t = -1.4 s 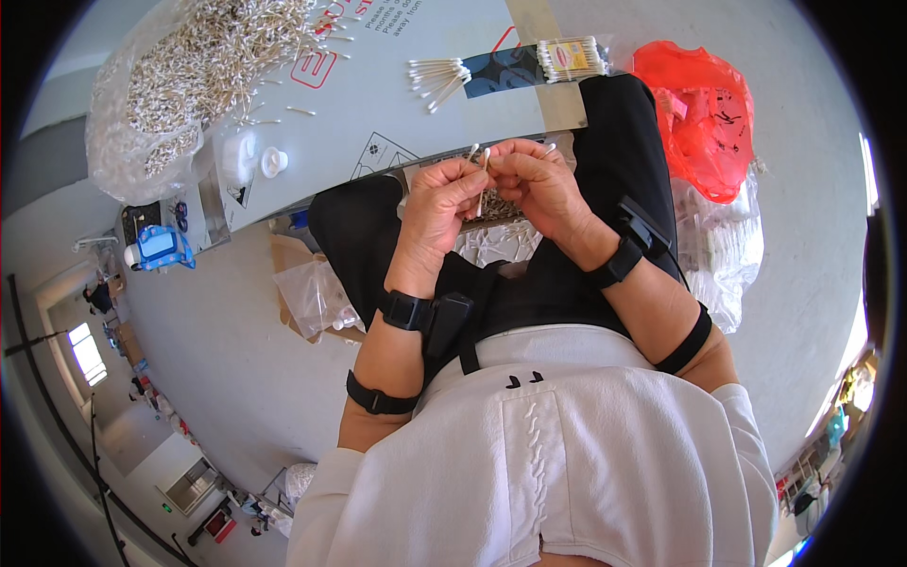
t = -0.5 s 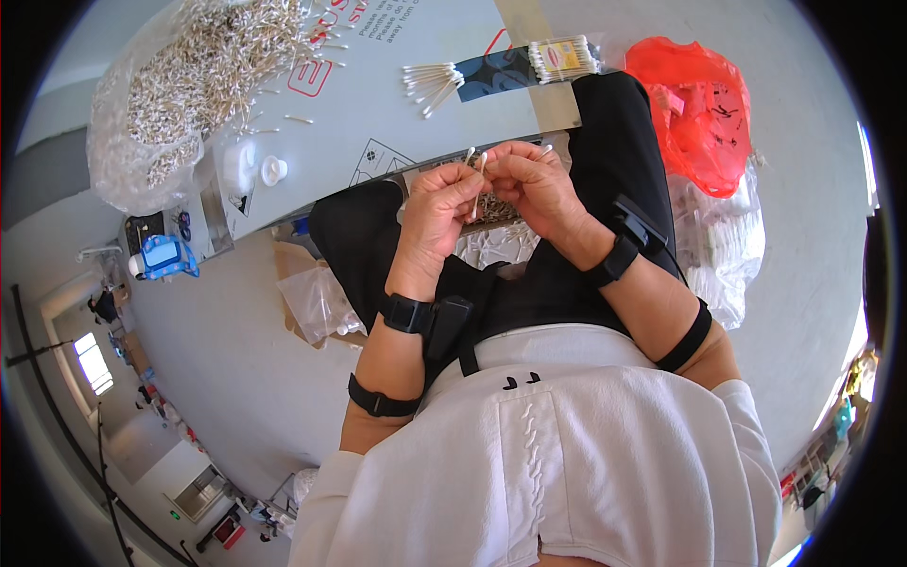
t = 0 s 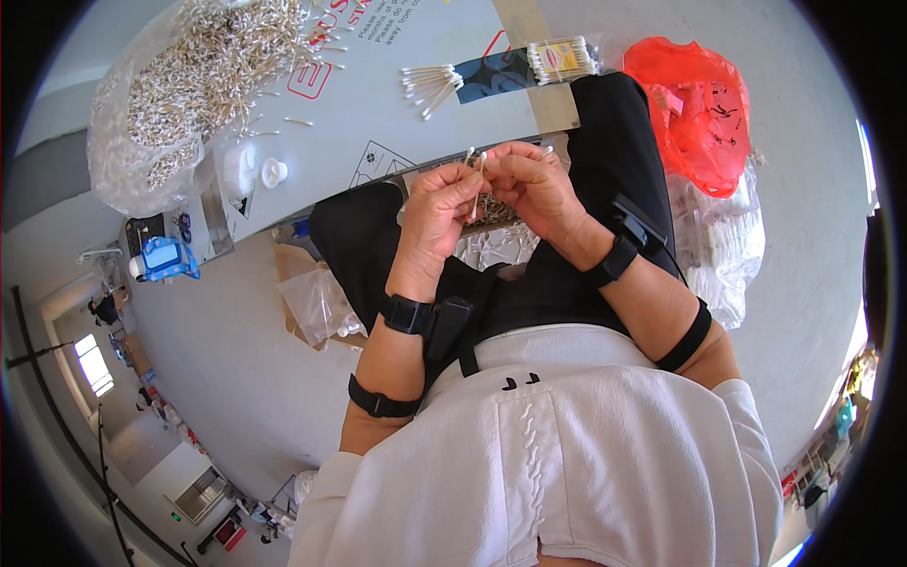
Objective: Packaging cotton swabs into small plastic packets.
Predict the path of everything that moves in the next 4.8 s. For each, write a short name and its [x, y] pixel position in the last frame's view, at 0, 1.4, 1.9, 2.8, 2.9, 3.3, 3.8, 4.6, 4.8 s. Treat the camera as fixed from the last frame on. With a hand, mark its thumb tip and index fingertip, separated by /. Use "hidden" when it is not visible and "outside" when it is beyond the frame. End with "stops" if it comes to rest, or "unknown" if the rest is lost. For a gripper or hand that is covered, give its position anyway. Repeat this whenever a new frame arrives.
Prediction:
wooden cotton swab: [478, 184] [467, 183] [472, 180] [443, 114] [443, 110] stops
wooden cotton swab: hidden hidden hidden hidden hidden [512, 159] [474, 152] [487, 146] [484, 146]
wooden cotton swab: [466, 160] [456, 152] [441, 147] hidden hidden hidden [448, 142] stops
left hand: [477, 175]/[481, 184] [465, 167]/[474, 183] [459, 163]/[476, 178] [445, 117]/[434, 121] [443, 107]/[431, 113] [513, 173]/[510, 167] [469, 156]/[476, 166] [478, 161]/[482, 169] [474, 161]/[478, 164]
right hand: [488, 158]/[486, 160] [489, 162]/[483, 162] [482, 149]/[476, 155] [532, 119]/[469, 150] [531, 119]/[468, 151] [523, 116]/[475, 151] [495, 138]/[467, 151] [488, 151]/[483, 147] [482, 159]/[481, 152]

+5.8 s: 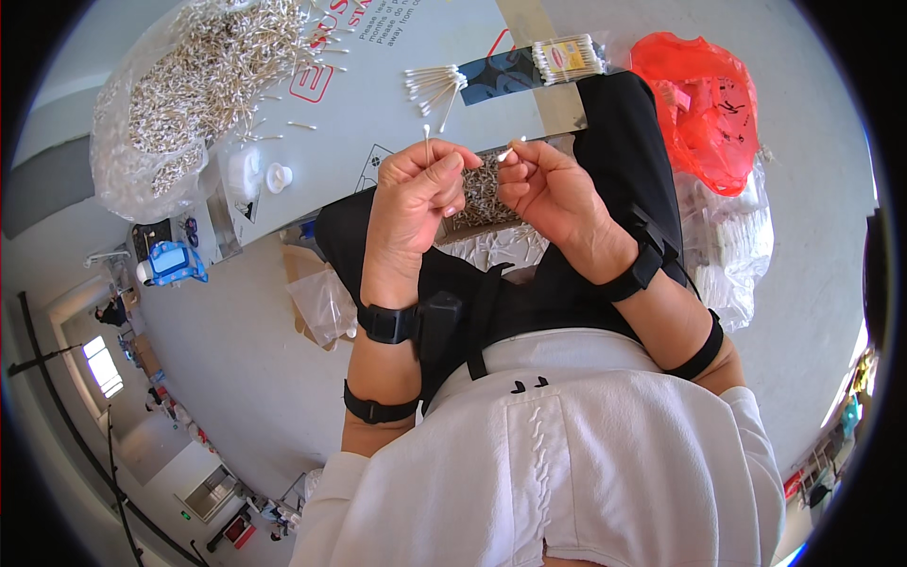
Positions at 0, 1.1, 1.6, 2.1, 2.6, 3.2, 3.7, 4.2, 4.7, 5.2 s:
wooden cotton swab: [512, 149] [461, 93] hidden hidden hidden hidden hidden hidden hidden hidden
wooden cotton swab: [428, 153] [419, 140] [454, 145] [460, 163] [463, 147] [470, 155] [481, 162] [491, 161] [479, 162] [474, 163]
left hand: [459, 156]/[471, 163] [412, 141]/[429, 147] [443, 152]/[455, 145] [447, 160]/[452, 149] [463, 157]/[450, 144] [475, 162]/[463, 157] [487, 169]/[477, 163] [495, 177]/[489, 166] [485, 164]/[472, 160] [481, 162]/[465, 161]
right hand: [515, 143]/[515, 151] [476, 102]/[474, 110] [458, 145]/[449, 138] [460, 175]/[454, 161] [496, 130]/[479, 136] [496, 135]/[480, 142] [493, 138]/[475, 144] [499, 133]/[483, 138] [492, 141]/[490, 154] [493, 145]/[487, 147]

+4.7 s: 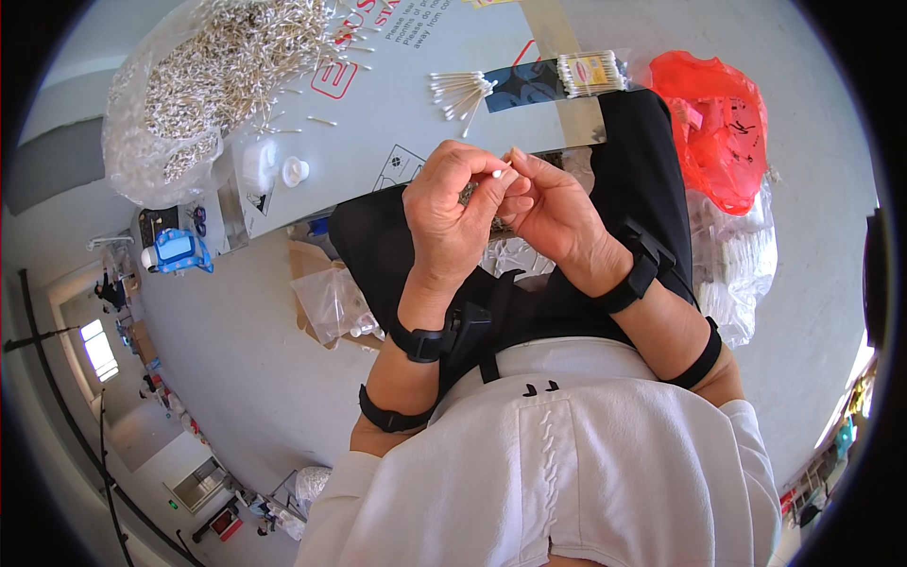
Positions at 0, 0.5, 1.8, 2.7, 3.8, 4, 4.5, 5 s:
row of cotton swabs: [462, 92] [462, 92] [462, 92] [462, 92] [462, 92] [469, 90] [489, 94] [490, 91]
wooden cotton swab: [503, 169] [499, 169] [479, 161] hidden hidden hidden hidden hidden
left hand: [510, 171]/[498, 166] [506, 169]/[492, 167] [488, 156]/[478, 164] [415, 155]/[414, 155] [483, 132]/[479, 133] [485, 119]/[467, 83] [517, 129]/[483, 69] [437, 68]/[433, 50]
right hand: [516, 149]/[513, 162] [518, 154]/[511, 155] [496, 172]/[486, 177] [503, 173]/[506, 163] [520, 117]/[515, 117] [523, 82]/[520, 78] [532, 76]/[521, 66] [524, 51]/[513, 40]

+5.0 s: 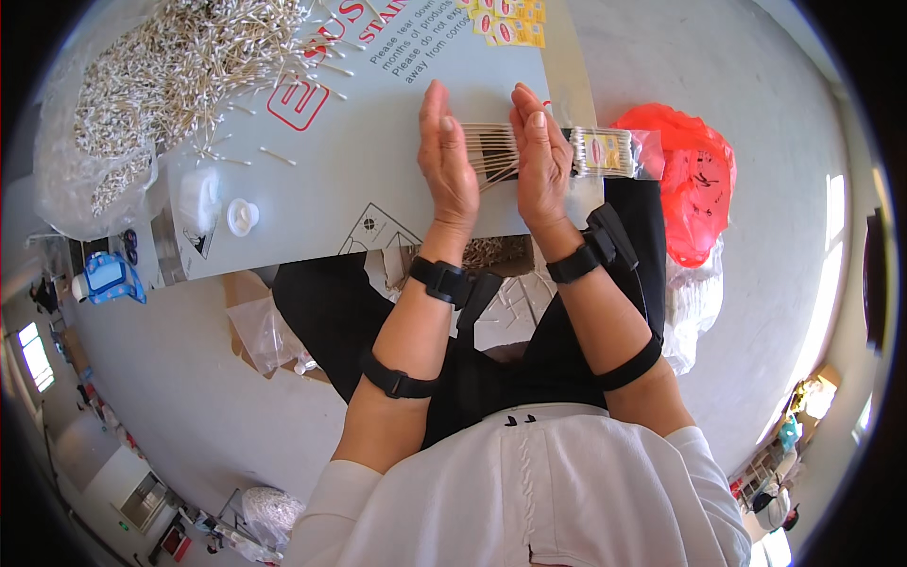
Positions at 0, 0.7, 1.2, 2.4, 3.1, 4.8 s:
left hand: [437, 117]/[427, 86] [486, 188]/[485, 182] [478, 197]/[479, 198] [438, 120]/[440, 97] [454, 157]/[425, 117] unknown
right hand: [539, 113]/[522, 90] [558, 116]/[531, 102] [558, 116]/[531, 101] [541, 124]/[520, 102] [563, 132]/[543, 114] unknown

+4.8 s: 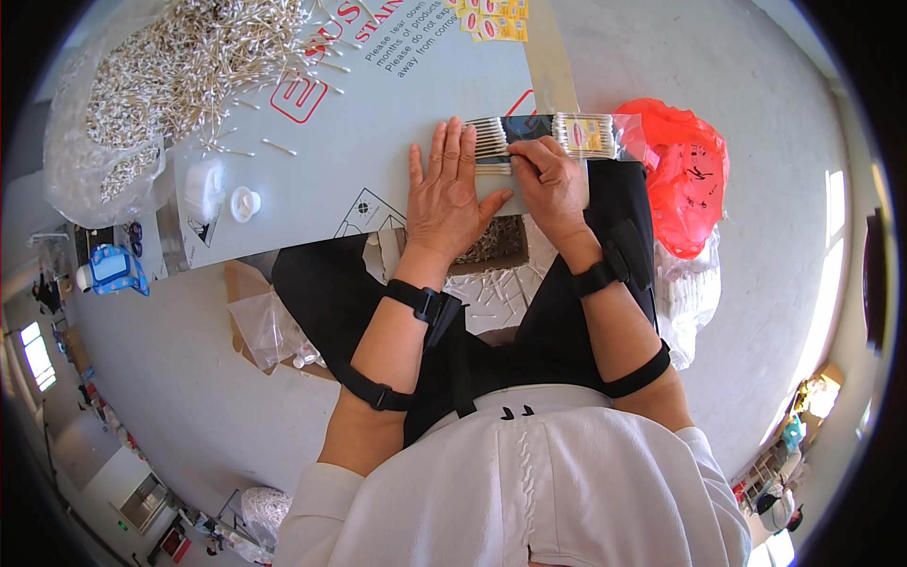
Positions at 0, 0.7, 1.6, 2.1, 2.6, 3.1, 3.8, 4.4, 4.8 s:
row of cotton swabs: hidden [484, 144] [485, 145] [485, 146] [485, 145] [488, 142] [514, 138] [538, 135] [553, 137]

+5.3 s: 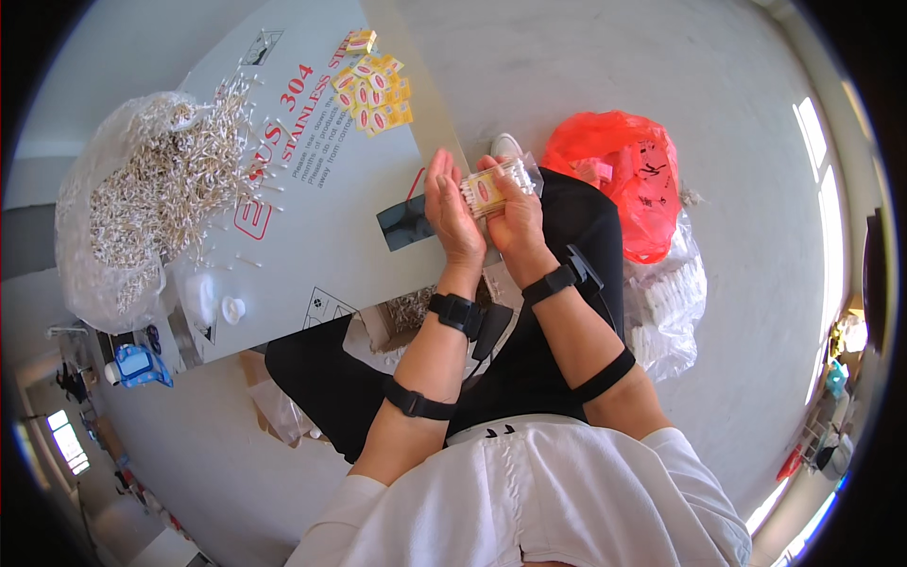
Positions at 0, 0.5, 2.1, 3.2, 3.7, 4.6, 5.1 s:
clear swab packet with yellow label: [500, 186] [503, 184] [512, 180] [481, 253] [416, 259] [403, 269] [406, 271]
left hand: [438, 176]/[439, 149] [446, 207]/[443, 185] [421, 179]/[447, 175] [459, 272]/[462, 262] [405, 266]/[400, 263] [405, 274]/[400, 273] [404, 274]/[401, 268]
right hand: [497, 168]/[498, 157] [501, 170]/[500, 157] [508, 162]/[501, 152] [481, 219]/[459, 223] [450, 240]/[446, 258] [440, 267]/[435, 266] [440, 268]/[436, 267]

